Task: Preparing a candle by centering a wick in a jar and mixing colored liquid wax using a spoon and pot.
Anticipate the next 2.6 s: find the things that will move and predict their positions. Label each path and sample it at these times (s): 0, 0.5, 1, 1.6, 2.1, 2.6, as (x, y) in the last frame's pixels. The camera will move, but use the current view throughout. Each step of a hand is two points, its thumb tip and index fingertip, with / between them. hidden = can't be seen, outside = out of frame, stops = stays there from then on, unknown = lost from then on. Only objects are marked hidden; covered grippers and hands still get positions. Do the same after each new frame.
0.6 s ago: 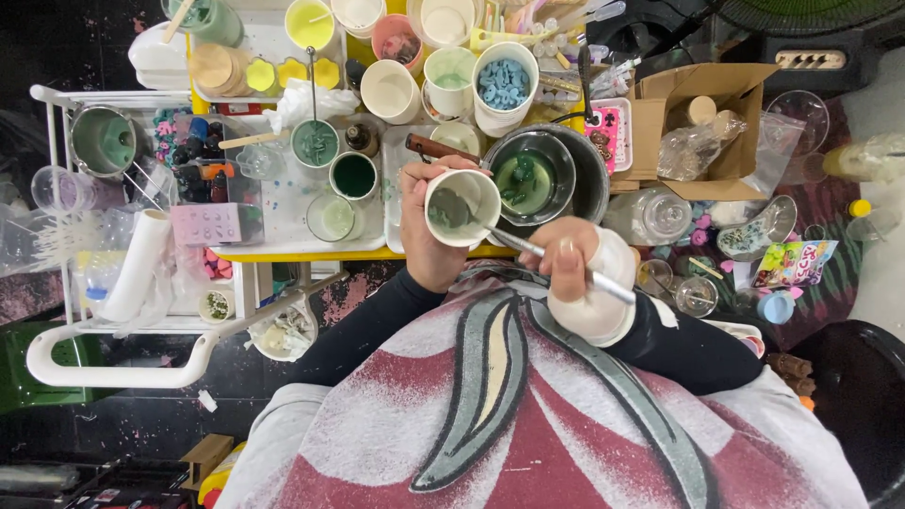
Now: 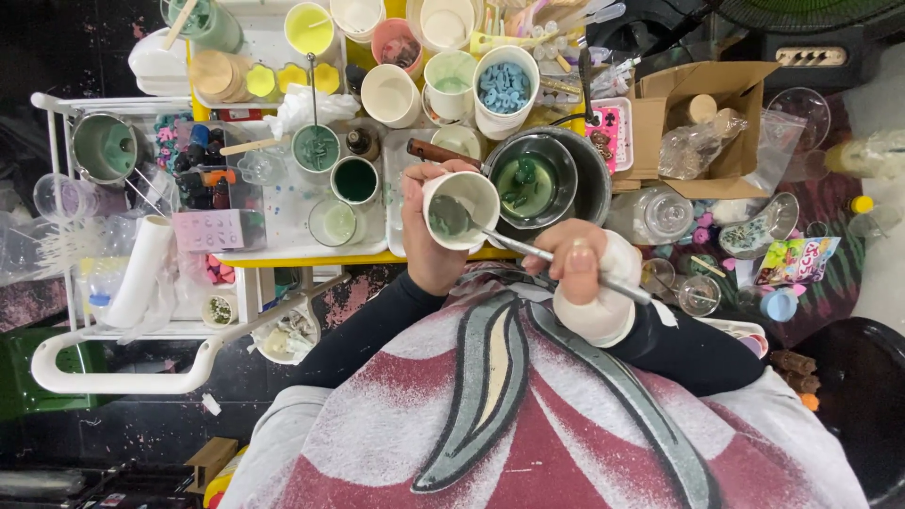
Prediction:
long metal spoon: (549, 256) (574, 238) (562, 244) (581, 242) (567, 232) (575, 233)
left hand: (416, 184)/(440, 176) (425, 177)/(452, 165) (435, 183)/(456, 175) (429, 178)/(460, 176) (416, 190)/(443, 180) (420, 199)/(444, 187)
right hand: (573, 248)/(557, 265) (606, 229)/(594, 253) (595, 229)/(575, 253) (629, 231)/(603, 257) (609, 210)/(588, 243) (611, 206)/(588, 240)

